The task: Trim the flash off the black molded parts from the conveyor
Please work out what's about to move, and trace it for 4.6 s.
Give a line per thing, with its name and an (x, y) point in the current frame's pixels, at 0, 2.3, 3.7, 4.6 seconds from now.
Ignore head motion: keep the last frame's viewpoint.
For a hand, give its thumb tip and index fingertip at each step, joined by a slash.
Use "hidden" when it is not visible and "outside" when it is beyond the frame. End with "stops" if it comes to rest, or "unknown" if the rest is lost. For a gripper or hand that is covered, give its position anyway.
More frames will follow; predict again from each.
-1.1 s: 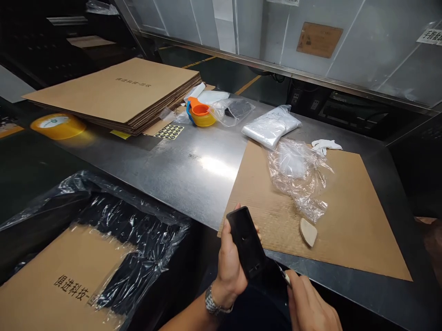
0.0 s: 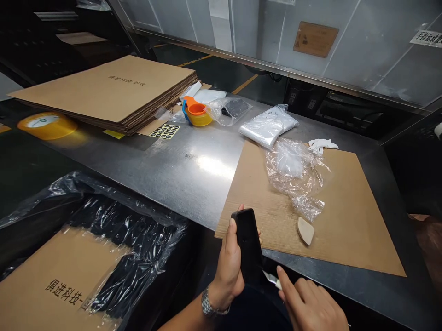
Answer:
black molded plastic part: (248, 245) (256, 241) (276, 278) (267, 263)
cream-handled trimming knife: (276, 282) (284, 303) (349, 255) (349, 255)
left hand: (235, 218)/(242, 209) (243, 213)/(252, 205) (278, 241)/(291, 255) (263, 231)/(279, 238)
right hand: (285, 288)/(280, 268) (285, 288)/(274, 312) (270, 295)/(275, 279) (276, 288)/(280, 249)

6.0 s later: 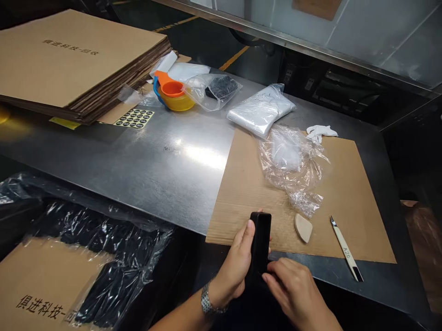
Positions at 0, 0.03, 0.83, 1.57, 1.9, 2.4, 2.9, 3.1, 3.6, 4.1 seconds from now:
black molded plastic part: (259, 246) (260, 247) (262, 213) (261, 201) (261, 201) (261, 201) (266, 226) (255, 244) (261, 250) (261, 247)
small clear plastic bag: hidden hidden (292, 159) (291, 185) (300, 189) (290, 190) (251, 195) (260, 210) (262, 216) (259, 222)
left hand: (252, 218)/(260, 214) (253, 218)/(261, 214) (254, 200)/(249, 186) (294, 186)/(289, 187) (294, 179)/(294, 188) (274, 182)/(281, 181) (234, 199)/(241, 197) (243, 206)/(249, 205) (242, 223)/(248, 219) (256, 240)/(264, 229)
right hand: (267, 273)/(267, 280) (266, 272)/(267, 282) (291, 170)/(290, 167) (289, 182)/(297, 188) (305, 183)/(311, 190) (304, 194)/(299, 194) (271, 233)/(270, 237) (266, 249)/(265, 255) (273, 255)/(269, 254) (269, 258)/(265, 251)

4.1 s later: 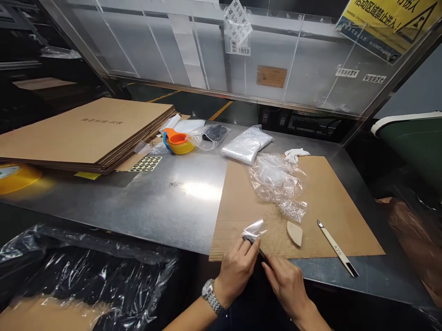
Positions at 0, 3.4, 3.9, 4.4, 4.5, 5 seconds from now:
black molded plastic part: hidden outside (390, 192) (254, 252) (256, 271) (257, 289)
beige wedge-shaped polishing pad: (295, 234) (295, 234) (295, 234) (293, 236) (268, 272) (271, 276)
right hand: (266, 263)/(264, 261) outside unknown

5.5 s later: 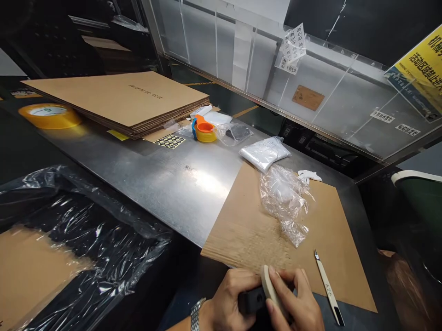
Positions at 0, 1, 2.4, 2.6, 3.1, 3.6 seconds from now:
black molded plastic part: (252, 301) (251, 292) (245, 270) (255, 262) (261, 279) (261, 301)
beige wedge-shaped polishing pad: (270, 290) (273, 281) (268, 294) (287, 261) (289, 250) (289, 250)
left hand: (263, 312)/(277, 298) (248, 245)/(279, 264) (250, 237)/(260, 246) (261, 271)/(264, 243) (265, 300)/(265, 253) (264, 278)/(275, 303)
right hand: (266, 311)/(266, 277) (279, 296)/(273, 273) (272, 302)/(273, 285) (284, 268)/(287, 250) (271, 298)/(275, 269) (280, 293)/(277, 276)

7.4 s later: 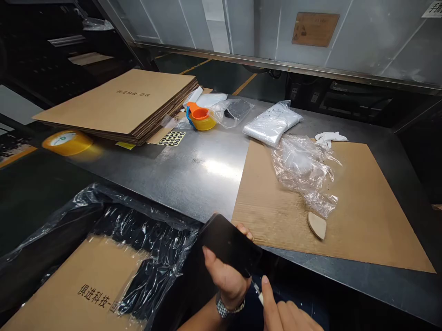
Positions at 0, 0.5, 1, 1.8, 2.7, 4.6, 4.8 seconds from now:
black molded plastic part: (231, 246) (228, 249) (234, 242) (247, 248) (251, 246) hidden (259, 244)
cream-handled trimming knife: hidden hidden (270, 283) (282, 272) (286, 289) (288, 304) (294, 308)
left hand: (207, 237)/(223, 215) (206, 248)/(213, 219) (210, 236)/(239, 226) (227, 237)/(255, 234) (234, 228)/(258, 234) unknown

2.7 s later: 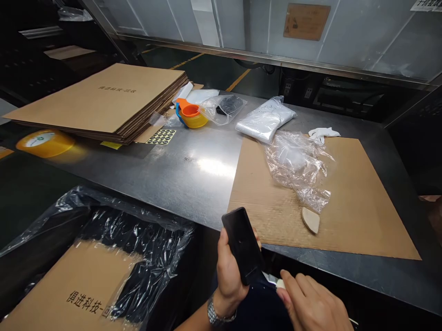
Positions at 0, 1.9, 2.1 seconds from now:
black molded plastic part: (243, 244) hidden (252, 241)
cream-handled trimming knife: (279, 284) (281, 298) (286, 302)
right hand: (284, 290)/(281, 273) (274, 282)/(277, 314) (287, 273)/(277, 303)

